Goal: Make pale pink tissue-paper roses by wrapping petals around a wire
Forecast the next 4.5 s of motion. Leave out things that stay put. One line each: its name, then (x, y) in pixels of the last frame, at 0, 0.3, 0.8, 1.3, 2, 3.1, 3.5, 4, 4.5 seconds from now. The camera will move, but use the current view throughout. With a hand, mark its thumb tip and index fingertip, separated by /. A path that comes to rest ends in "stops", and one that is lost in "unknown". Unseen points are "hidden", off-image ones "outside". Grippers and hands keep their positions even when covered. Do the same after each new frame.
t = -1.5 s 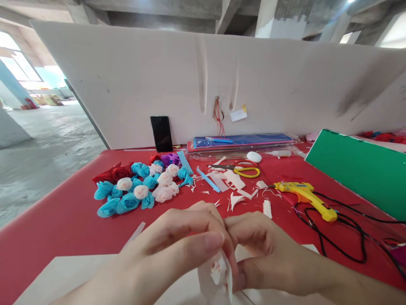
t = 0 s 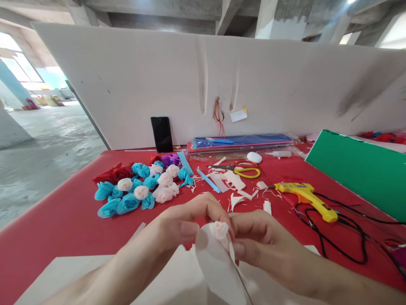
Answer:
pale pink tissue-paper rose on a wire: (219, 235) (223, 232) (223, 233) (222, 232) (220, 229) (216, 218) (220, 228) (217, 240) (227, 282)
left hand: (205, 233)/(219, 240) (199, 233)/(219, 236) (238, 256)/(225, 246) (240, 255)/(239, 250) (241, 249)/(231, 257) (217, 222)/(221, 262) (216, 230)/(220, 266) (243, 241)/(242, 268) (225, 251)/(249, 256)
right hand: (225, 245)/(232, 269) (225, 239)/(240, 267) (222, 245)/(235, 271) (224, 246)/(233, 271) (223, 247)/(219, 255) (224, 248)/(216, 254) (230, 243)/(217, 244) (232, 246)/(223, 255) (246, 258)/(229, 262)

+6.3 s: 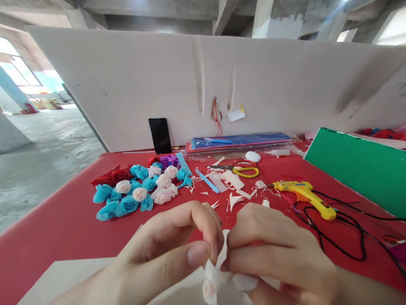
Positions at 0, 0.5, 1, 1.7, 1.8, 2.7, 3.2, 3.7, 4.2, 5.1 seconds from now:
pale pink tissue-paper rose on a wire: (214, 286) (220, 223) (222, 217) (222, 215) (223, 216) (220, 224) (219, 226) (217, 230) (222, 227) (223, 229)
left hand: (208, 240)/(211, 263) (215, 229)/(221, 203) (222, 225)/(218, 195) (218, 217)/(213, 201) (208, 205)/(212, 199) (215, 211)/(220, 199) (216, 219)/(218, 204) (218, 227)/(215, 207) (211, 220)/(212, 203) (226, 238)/(211, 206)
right hand: (239, 260)/(224, 283) (237, 232)/(229, 245) (222, 233)/(218, 235) (229, 228)/(220, 235) (235, 230)/(223, 241) (231, 239)/(222, 251) (230, 240)/(223, 252) (221, 242)/(214, 245) (229, 237)/(220, 231) (231, 238)/(221, 247)

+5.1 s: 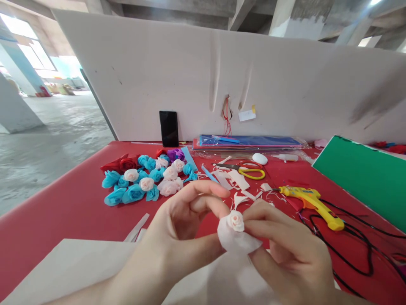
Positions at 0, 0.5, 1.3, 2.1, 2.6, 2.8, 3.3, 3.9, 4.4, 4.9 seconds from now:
pale pink tissue-paper rose on a wire: (236, 226) (239, 223) (239, 219) (229, 227) (231, 234) (231, 234) (230, 238) (228, 230) (229, 235) (237, 236)
left hand: (241, 235)/(229, 202) (245, 239)/(234, 202) (243, 235)/(238, 204) (239, 233)/(244, 242) (246, 238)/(243, 249) (249, 241)/(244, 249) (247, 251)/(240, 246) (240, 236)/(235, 250) (247, 244)/(239, 254) (243, 239)/(239, 234)
right hand: (241, 236)/(233, 244) (251, 231)/(245, 241) (248, 232)/(249, 248) (242, 233)/(244, 251) (243, 244)/(242, 263) (243, 242)/(245, 261) (238, 241)/(246, 262) (241, 237)/(241, 259) (228, 251)/(231, 264) (235, 247)/(235, 256)

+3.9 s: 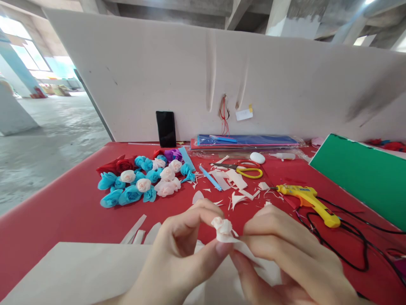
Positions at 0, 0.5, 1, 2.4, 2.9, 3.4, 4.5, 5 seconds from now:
pale pink tissue-paper rose on a wire: (223, 230) (224, 235) (231, 236) (227, 236) (235, 222) (226, 223) (229, 224) (228, 231)
left hand: (235, 235)/(229, 250) (241, 243)/(234, 253) (236, 238)/(233, 234) (237, 244)/(236, 250) (216, 213)/(221, 204) unknown
right hand: (236, 237)/(235, 259) (223, 251)/(225, 264) (230, 247)/(229, 256) (228, 251)/(222, 262) (224, 248)/(235, 257) (226, 249)/(229, 248) (226, 247)/(229, 259) (227, 255)/(228, 271)

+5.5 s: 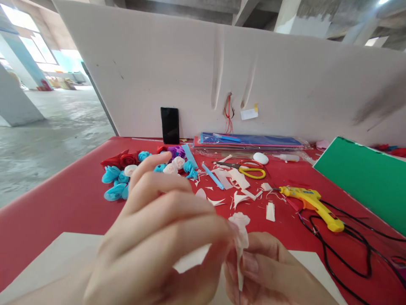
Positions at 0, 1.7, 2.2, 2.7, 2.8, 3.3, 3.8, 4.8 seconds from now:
pale pink tissue-paper rose on a wire: (240, 228) (232, 228) (231, 229) (233, 227) (239, 221) (247, 221) (242, 210) (249, 221)
right hand: (242, 256)/(247, 275) (232, 249)/(229, 260) (228, 255)/(233, 271) (230, 253)/(236, 271) (233, 244)/(230, 258) (236, 243)/(239, 256) (233, 226)/(232, 235) (237, 238)/(245, 237)

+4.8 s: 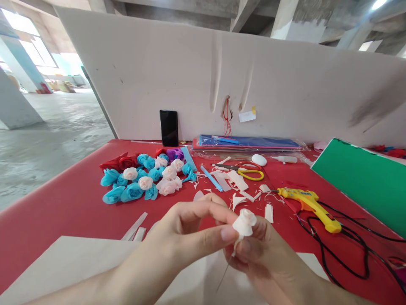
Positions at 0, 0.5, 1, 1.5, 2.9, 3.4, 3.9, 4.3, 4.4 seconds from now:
pale pink tissue-paper rose on a wire: (245, 223) (242, 226) (242, 234) (255, 267) (232, 274) (227, 276) (246, 255) (244, 257) (243, 256)
left hand: (244, 225)/(249, 236) (245, 223)/(246, 247) (246, 229)/(250, 240) (246, 240)/(250, 260) (237, 262)/(229, 273) (232, 249)/(219, 269) (236, 221)/(251, 245) (243, 233)/(237, 248) (241, 229)/(237, 243)
right hand: (232, 240)/(240, 238) (227, 239)/(237, 239) (224, 245)/(233, 244) (244, 235)/(239, 240) (241, 241)/(236, 248) (234, 243)/(229, 253) (239, 233)/(236, 239) (234, 233)/(233, 240) (235, 233)/(232, 241)

